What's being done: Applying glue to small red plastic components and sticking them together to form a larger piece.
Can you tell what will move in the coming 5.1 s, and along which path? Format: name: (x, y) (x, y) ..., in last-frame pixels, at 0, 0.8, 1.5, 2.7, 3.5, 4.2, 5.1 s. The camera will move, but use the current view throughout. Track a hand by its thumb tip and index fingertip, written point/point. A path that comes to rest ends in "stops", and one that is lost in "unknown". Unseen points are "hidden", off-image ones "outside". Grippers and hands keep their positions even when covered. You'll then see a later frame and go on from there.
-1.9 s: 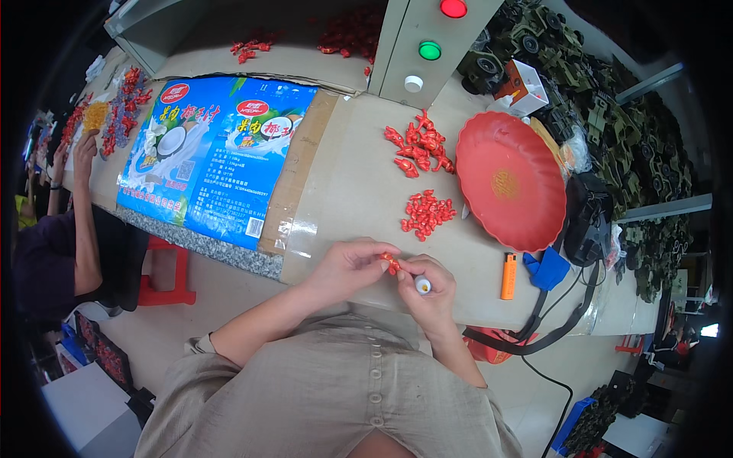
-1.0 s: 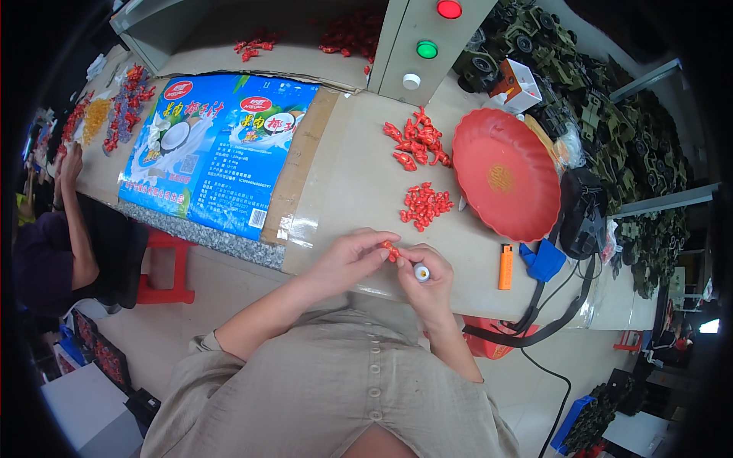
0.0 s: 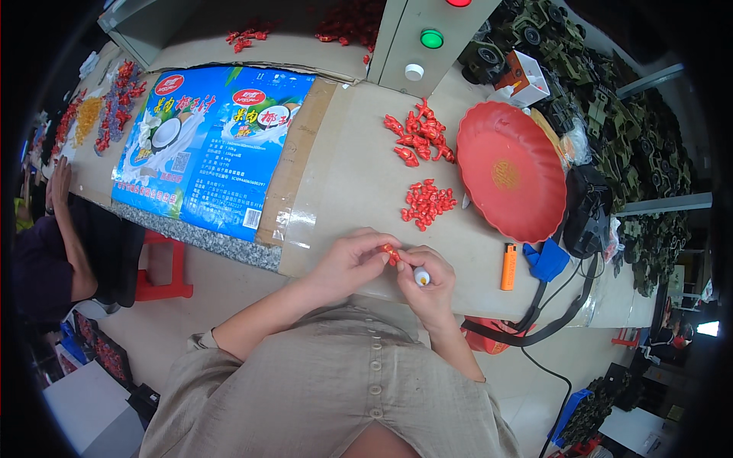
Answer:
small white glue bottle with yellow nozzle: (421, 277) (420, 278) (416, 283) (410, 288) (416, 278) stops

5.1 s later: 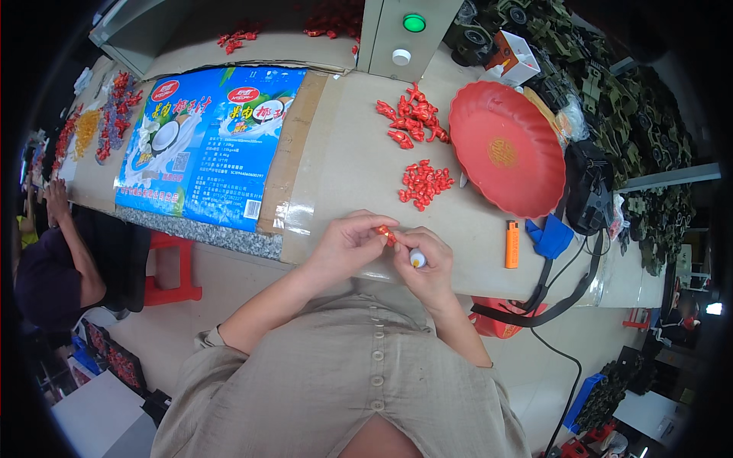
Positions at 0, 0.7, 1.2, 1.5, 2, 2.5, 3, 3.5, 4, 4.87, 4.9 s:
small white glue bottle with yellow nozzle: (417, 260) (413, 268) (412, 271) (413, 267) (419, 258) (417, 257) (422, 253) (428, 249) (432, 248) (437, 252) (436, 253)
left hand: (383, 242)/(399, 227) (381, 239)/(397, 233) (381, 244)/(396, 239) (381, 242)/(396, 237) (384, 239)/(399, 231) (387, 238)/(401, 232) (389, 238)/(401, 230) (386, 233)/(398, 224) (387, 222)/(397, 219) (338, 62)/(336, 58) (337, 58)/(335, 53)
right hand: (397, 249)/(400, 240) (394, 259)/(396, 244) (392, 264)/(395, 249) (393, 261)/(395, 246) (399, 248)/(397, 239) (397, 251)/(399, 238) (400, 244)/(401, 236) (401, 241)/(401, 234) (406, 237)/(406, 229) (414, 243)/(415, 237) (413, 244)/(414, 238)

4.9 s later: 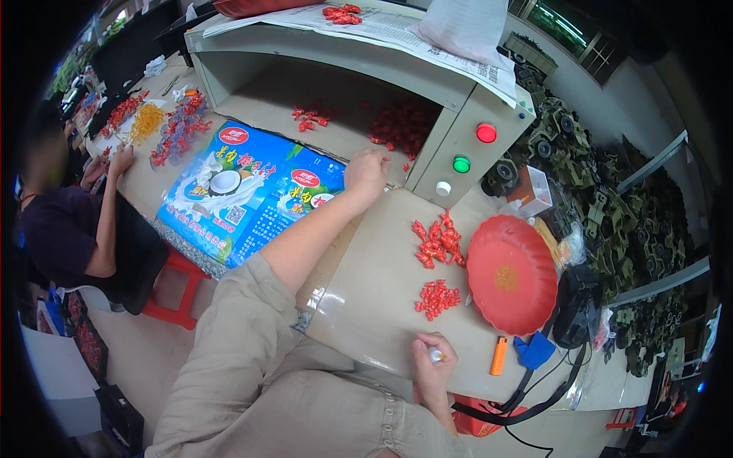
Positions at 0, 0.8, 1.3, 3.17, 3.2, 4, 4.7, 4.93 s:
small white glue bottle with yellow nozzle: (435, 355) (439, 343) (439, 325) (431, 335) stops
red plastic body component: hidden (393, 231) (390, 294) (394, 304) stops
left hand: (390, 168)/(389, 163) (387, 230)/(392, 224) (393, 301)/(406, 288) (398, 313)/(394, 300) stops
right hand: (417, 345)/(419, 340) (429, 342)/(443, 325) (446, 333)/(449, 309) (424, 339)/(438, 329) stops

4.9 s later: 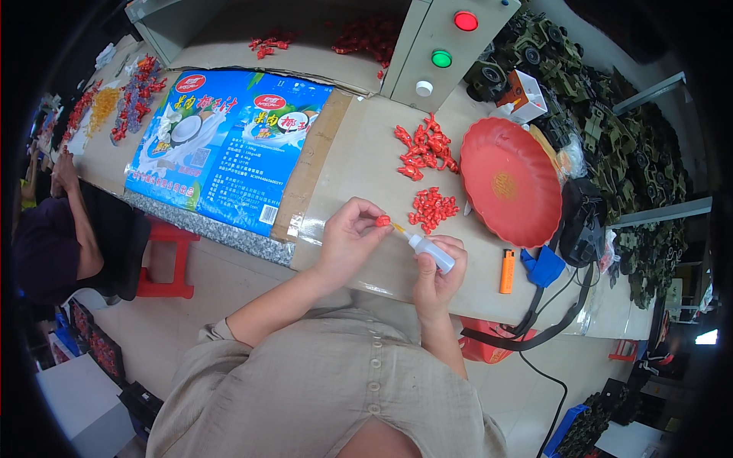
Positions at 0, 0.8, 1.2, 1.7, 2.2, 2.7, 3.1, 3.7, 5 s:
small white glue bottle with yellow nozzle: (432, 252) (433, 251) (431, 251) (431, 251) (431, 253) (439, 253) (429, 227) (441, 235) (434, 252)
red plastic body component: (383, 221) (384, 220) (384, 221) (384, 221) (385, 221) (384, 220) (399, 236) (387, 225) (385, 226)
left hand: (390, 229)/(382, 216) (390, 229)/(383, 216) (390, 230)/(384, 217) (389, 231)/(384, 217) (391, 231)/(385, 218) (391, 232)/(385, 217) (401, 250)/(405, 231) (386, 238)/(388, 220) (385, 232)/(387, 219)
right hand: (425, 257)/(438, 245) (429, 256)/(439, 245) (427, 255)/(436, 244) (427, 254)/(437, 244) (422, 256)/(438, 246) (440, 253)/(445, 243) (455, 228)/(435, 222) (464, 237)/(450, 229) (431, 254)/(439, 243)

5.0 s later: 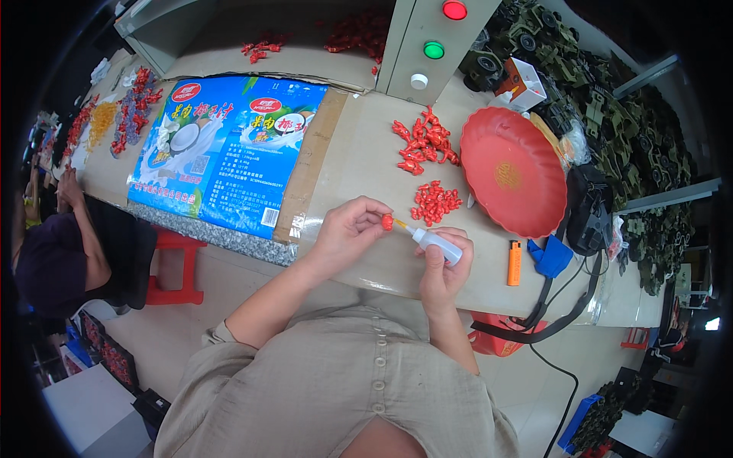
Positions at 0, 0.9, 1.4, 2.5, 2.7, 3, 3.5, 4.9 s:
left hand: (387, 229)/(389, 216) (383, 226)/(384, 213) (382, 226)/(382, 213) (383, 228)/(381, 215) (383, 227)/(381, 214) (382, 230)/(380, 215) (383, 228)/(380, 215) (380, 227)/(375, 219)
right hand: (434, 248)/(442, 238) (433, 250)/(442, 240) (433, 250)/(442, 240) (423, 250)/(436, 242) (422, 251)/(434, 243) (433, 249)/(442, 240) (433, 248)/(439, 240) (459, 244)/(448, 240)

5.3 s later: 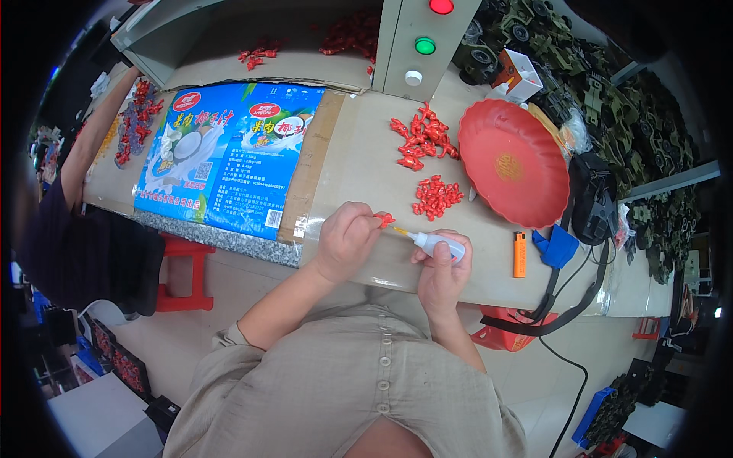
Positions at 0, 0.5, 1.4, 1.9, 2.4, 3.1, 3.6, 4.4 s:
small white glue bottle with yellow nozzle: (438, 245) (435, 246) (490, 233) (447, 223) (446, 220) (463, 248) (459, 255) (454, 258)
red plastic body component: (384, 220) (384, 220) (402, 236) (402, 242) (405, 243) (402, 242) (404, 247) (405, 253)
tiny red plastic component: hidden hidden hidden hidden hidden (431, 238) (425, 247) (418, 257)
left hand: (381, 226)/(375, 224) (382, 226)/(377, 224) (404, 247)/(404, 232) (400, 255)/(408, 240) (404, 256)/(411, 241) (398, 253)/(406, 236) (402, 257)/(412, 241) (403, 263)/(414, 248)
right hand: (443, 246)/(442, 238) (440, 245)/(440, 238) (475, 245)/(495, 221) (426, 223)/(436, 212) (429, 216)/(437, 212) (435, 246)/(437, 238) (429, 255)/(434, 246) (422, 262)/(425, 256)

